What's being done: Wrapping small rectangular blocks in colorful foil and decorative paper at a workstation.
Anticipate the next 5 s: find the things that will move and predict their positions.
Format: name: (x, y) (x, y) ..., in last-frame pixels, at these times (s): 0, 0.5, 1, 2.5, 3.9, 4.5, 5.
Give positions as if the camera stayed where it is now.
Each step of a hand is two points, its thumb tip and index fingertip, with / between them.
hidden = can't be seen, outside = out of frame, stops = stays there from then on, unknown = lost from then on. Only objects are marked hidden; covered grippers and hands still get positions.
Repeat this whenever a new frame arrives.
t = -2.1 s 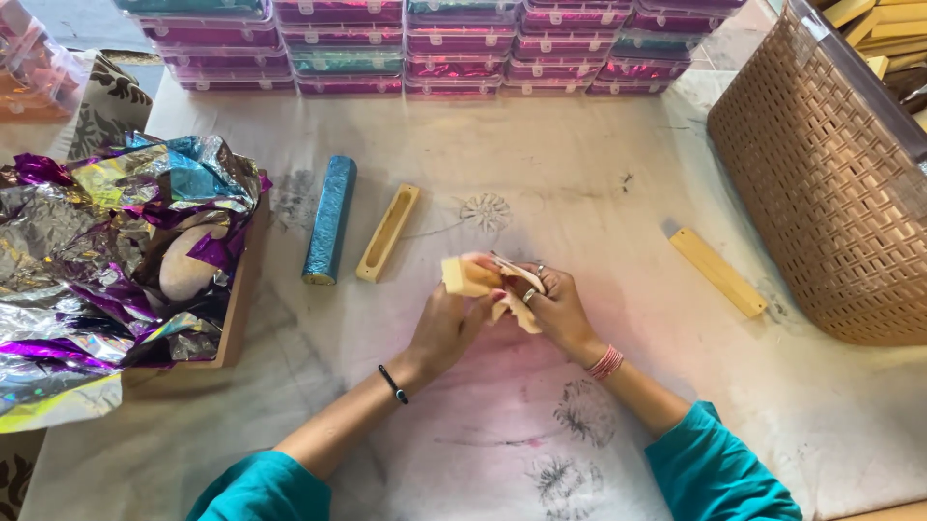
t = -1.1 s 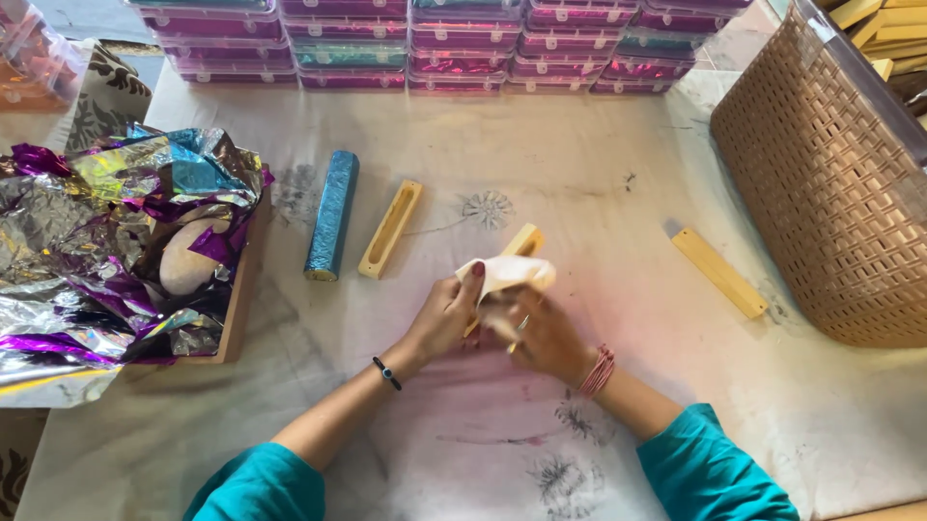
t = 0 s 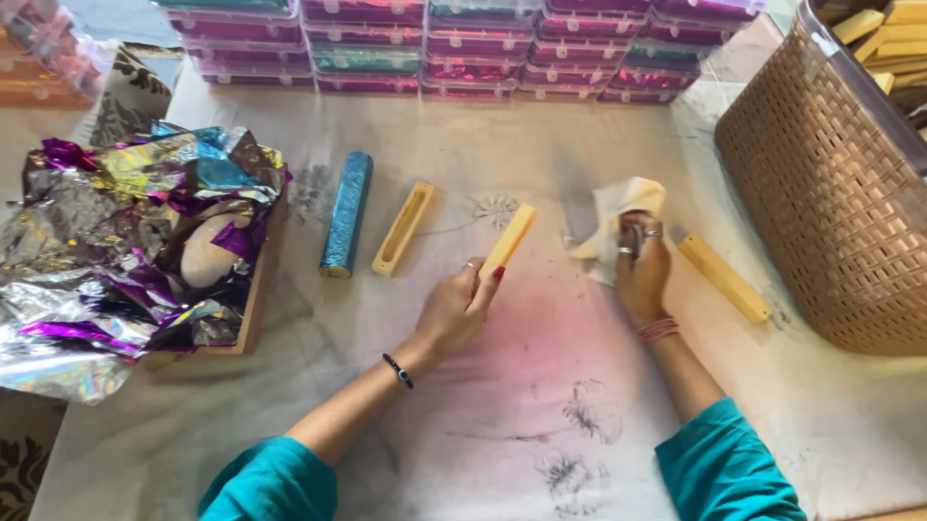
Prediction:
yellow wooden block: (507, 243) (414, 217) (476, 242) (489, 267) hidden (445, 251) (445, 251)
grooved wooden block: (403, 229) (441, 240) (479, 251) (491, 275) hidden hidden hidden
blue and silver foil sheet: (214, 156) (214, 156) (214, 156) (214, 156) (229, 148) (222, 141) (256, 140)
left hand: (501, 271)/(498, 277) (419, 239)/(395, 216) (457, 267)/(451, 235) (358, 194)/(335, 149) (249, 256)/(222, 220) (280, 242)/(220, 179) (286, 245)/(239, 179)
right hand: (623, 234)/(624, 222) (529, 292)/(523, 273) (529, 287)/(535, 250) (527, 285)/(534, 250) (222, 128)/(229, 123) (216, 102)/(234, 101) (255, 109)/(272, 110)

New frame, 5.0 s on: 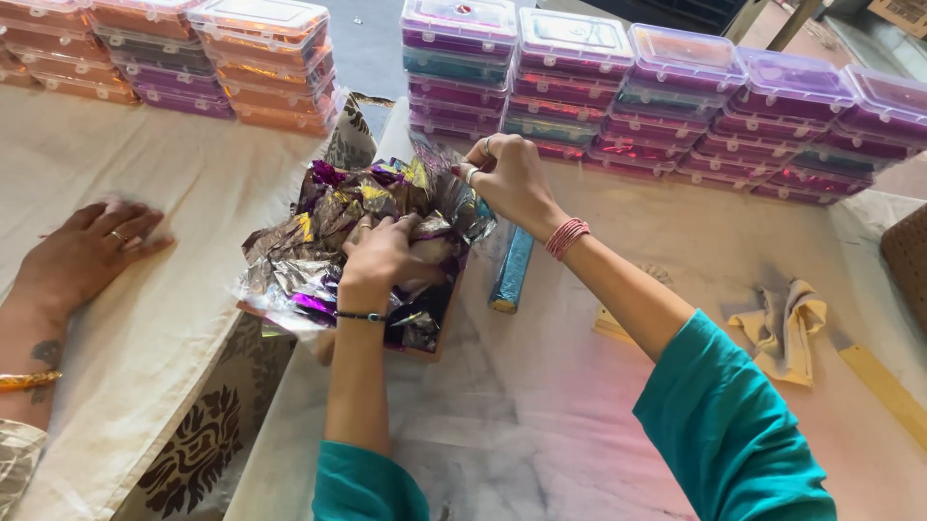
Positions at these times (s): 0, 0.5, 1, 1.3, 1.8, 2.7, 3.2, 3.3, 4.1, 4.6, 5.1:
yellow wooden block: (616, 323) (616, 323) (616, 323) (629, 329) (647, 338) (721, 349) (730, 352) (724, 350) (724, 345) (727, 341) (728, 337)
grooved wooden block: hidden hidden (662, 340) (653, 342) (641, 346) hidden hidden hidden hidden hidden hidden
blue and silver foil sheet: (455, 191) (462, 162) (778, 259) (651, 442) (501, 371) (584, 318) (583, 326) (580, 326) (566, 306) (575, 317) (604, 322)
left hand: (443, 279)/(415, 215) (429, 293)/(398, 260) (507, 203)/(469, 148) (673, 357)/(630, 258) (533, 312)/(531, 300) (604, 274)/(601, 265) (638, 386)/(629, 337) (641, 397)/(629, 333) (606, 369)/(624, 332) (659, 360)/(648, 311) (637, 369)/(634, 307)
right hand: (459, 166)/(470, 167) (536, 97)/(531, 100) (759, 165)/(747, 161) (678, 315)/(672, 315) (648, 360)/(652, 320) (709, 370)/(729, 344) (713, 373)/(735, 344) (715, 373)/(738, 346) (717, 371)/(738, 350) (722, 369)/(744, 350) (723, 369)/(746, 347)

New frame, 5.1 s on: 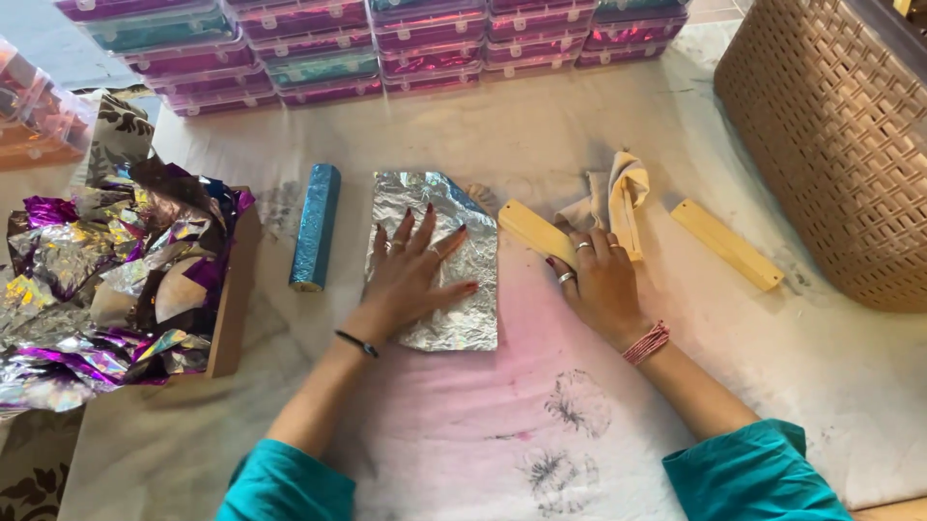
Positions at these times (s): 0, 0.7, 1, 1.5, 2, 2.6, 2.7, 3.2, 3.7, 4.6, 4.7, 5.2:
yellow wooden block: (539, 234) (443, 279) (439, 279) (430, 278) (438, 287) stops
blue and silver foil sheet: (435, 258) (444, 264) (433, 260) (435, 255) (421, 251) (420, 246) (419, 247) (431, 249) stops
left hand: (476, 293)/(463, 232) (400, 220)/(420, 212) (429, 286)/(423, 248) (408, 344)/(418, 314) (429, 339)/(431, 330) (404, 304)/(398, 291) (404, 302)/(398, 289) (393, 284)/(392, 282) (381, 276)/(376, 263) (374, 279)/(369, 255) (381, 285)/(378, 258) (428, 306)/(419, 274)
right hand: (558, 264)/(574, 235) (480, 299)/(472, 263) (466, 298)/(461, 263) (456, 297)/(459, 266) (464, 306)/(458, 274) (490, 292)/(470, 266) (500, 291)/(471, 264) (495, 262)/(497, 263) (493, 259)/(487, 248) (470, 289)/(474, 272) stops

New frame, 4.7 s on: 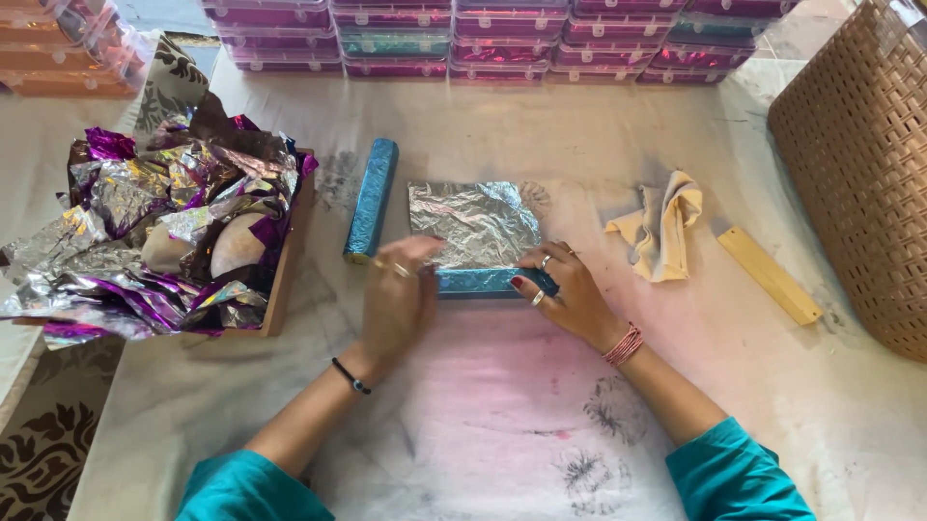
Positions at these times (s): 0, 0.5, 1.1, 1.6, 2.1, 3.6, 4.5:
left hand: (433, 268)/(436, 241) (472, 296)/(468, 262) (477, 296)/(460, 269) (476, 289)/(458, 266) (467, 301)/(453, 261) (469, 297)/(466, 260) (472, 293)/(461, 253)
right hand: (516, 285)/(520, 268) (517, 284)/(522, 266) (512, 292)/(520, 261) (506, 306)/(506, 267) (505, 302)/(503, 261) (522, 303)/(526, 269) (523, 280)/(524, 256)

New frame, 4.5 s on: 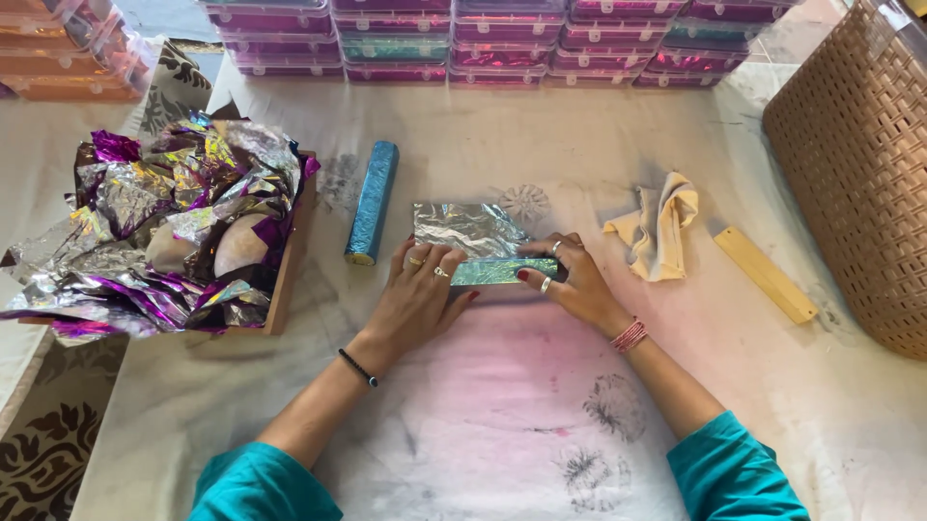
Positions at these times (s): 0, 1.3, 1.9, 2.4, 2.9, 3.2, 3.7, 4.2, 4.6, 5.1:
blue and silver foil sheet: (478, 246) (485, 250) (485, 256) (485, 272) (489, 278) (490, 279) (490, 277) (494, 276) (500, 272) (488, 253)
left hand: (472, 290)/(461, 251) (469, 282)/(459, 256) (464, 271)/(431, 219) (442, 258)/(438, 252) (445, 266)/(452, 250) (454, 274)/(463, 256) (468, 295)/(467, 265) (463, 284)/(463, 260) (465, 292)/(462, 259) (459, 283)/(447, 255)
right hand: (522, 278)/(523, 255) (533, 240)/(535, 239) (527, 283)/(536, 254) (533, 276)/(538, 261) (535, 266)/(537, 261) (534, 265)/(537, 261) (535, 263)/(537, 259) (538, 283)/(534, 267) (542, 286)/(537, 259) (556, 256)/(555, 235)

